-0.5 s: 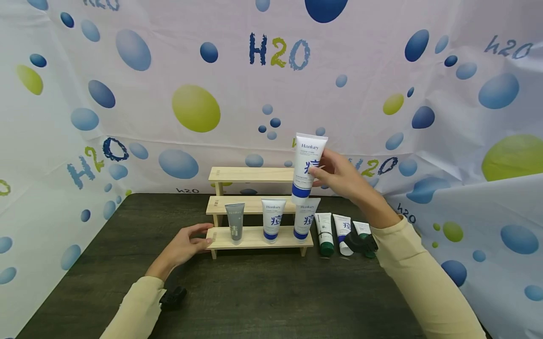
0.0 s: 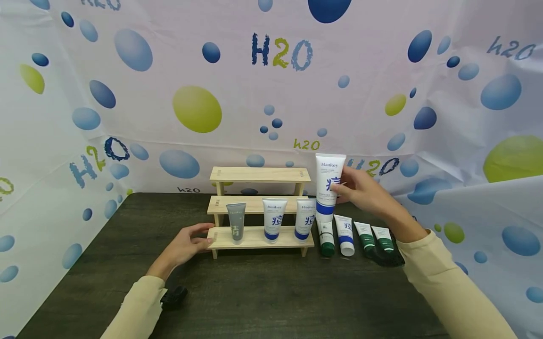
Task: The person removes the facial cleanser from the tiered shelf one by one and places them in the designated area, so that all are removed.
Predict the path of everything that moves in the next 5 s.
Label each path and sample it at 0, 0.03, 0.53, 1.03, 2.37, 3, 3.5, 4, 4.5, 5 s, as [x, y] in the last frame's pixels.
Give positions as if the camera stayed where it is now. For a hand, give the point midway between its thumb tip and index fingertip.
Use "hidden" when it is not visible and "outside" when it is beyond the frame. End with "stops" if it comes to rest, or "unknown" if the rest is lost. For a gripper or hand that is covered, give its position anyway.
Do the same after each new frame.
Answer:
white and blue cleanser tube: [327, 186] [329, 188] [346, 208] [360, 227] [402, 278] [407, 294] [403, 296] [406, 301] [409, 307] [409, 307]
right hand: [327, 180] [328, 182] [347, 198] [367, 219] [408, 270] [407, 283] [406, 288] unknown

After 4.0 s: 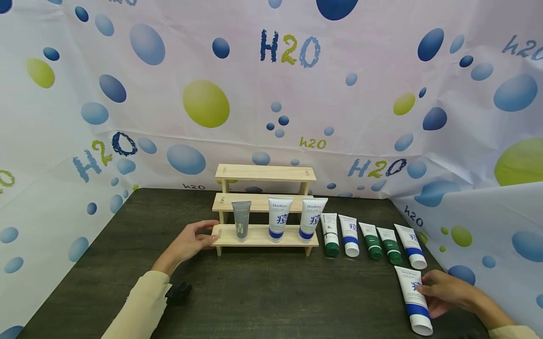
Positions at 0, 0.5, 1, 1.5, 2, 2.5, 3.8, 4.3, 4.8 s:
white and blue cleanser tube: [311, 218] [311, 218] [311, 218] [311, 218] [311, 218] [311, 219] [315, 220] [321, 221] [323, 223]

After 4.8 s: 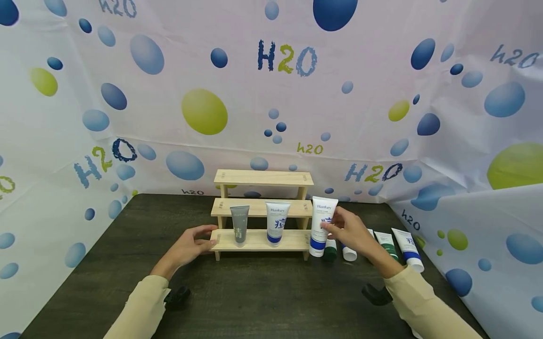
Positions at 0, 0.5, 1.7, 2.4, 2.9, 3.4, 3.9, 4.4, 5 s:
white and blue cleanser tube: [321, 226] [327, 228] [353, 242] [370, 261] [375, 279] [377, 289] [377, 293] stops
right hand: [323, 221] [329, 222] [353, 235] [373, 248] [375, 263] [376, 273] [378, 277] [379, 278] [383, 281]

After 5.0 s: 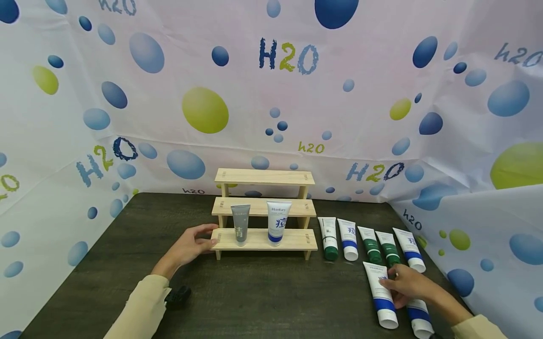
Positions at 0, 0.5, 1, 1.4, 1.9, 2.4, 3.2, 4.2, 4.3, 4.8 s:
right hand: [384, 281] [379, 261] [343, 244] [318, 231] [303, 225] [289, 223] [279, 223] [279, 221] [279, 221] [286, 222]

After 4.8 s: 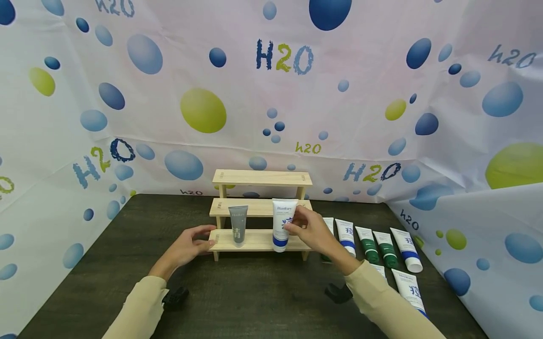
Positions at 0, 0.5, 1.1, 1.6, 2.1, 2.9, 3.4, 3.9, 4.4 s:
white and blue cleanser tube: [283, 225] [296, 224] [314, 231] [330, 238] [344, 249] [352, 272] [352, 284] [350, 288] [348, 289]
right hand: [283, 222] [298, 220] [318, 228] [335, 230] [350, 240] [358, 261] [356, 273] [355, 277] [354, 279]

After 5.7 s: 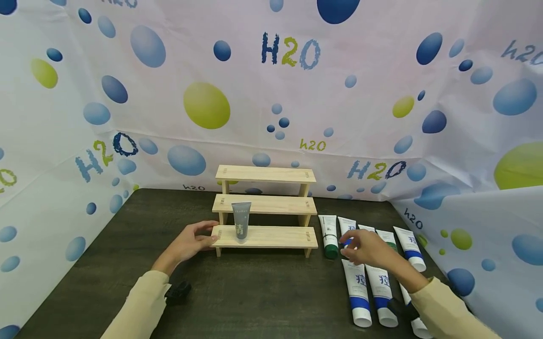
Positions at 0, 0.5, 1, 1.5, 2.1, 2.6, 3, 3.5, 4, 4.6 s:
small gray cleanser tube: [242, 221] [242, 221] [242, 221] [242, 221] [242, 221] [242, 222] [243, 222] [257, 222] [284, 225] [303, 236]
right hand: [341, 251] [308, 234] [281, 228] [261, 224] [243, 224] [242, 222] [242, 219] [257, 216] [284, 218] [306, 228]

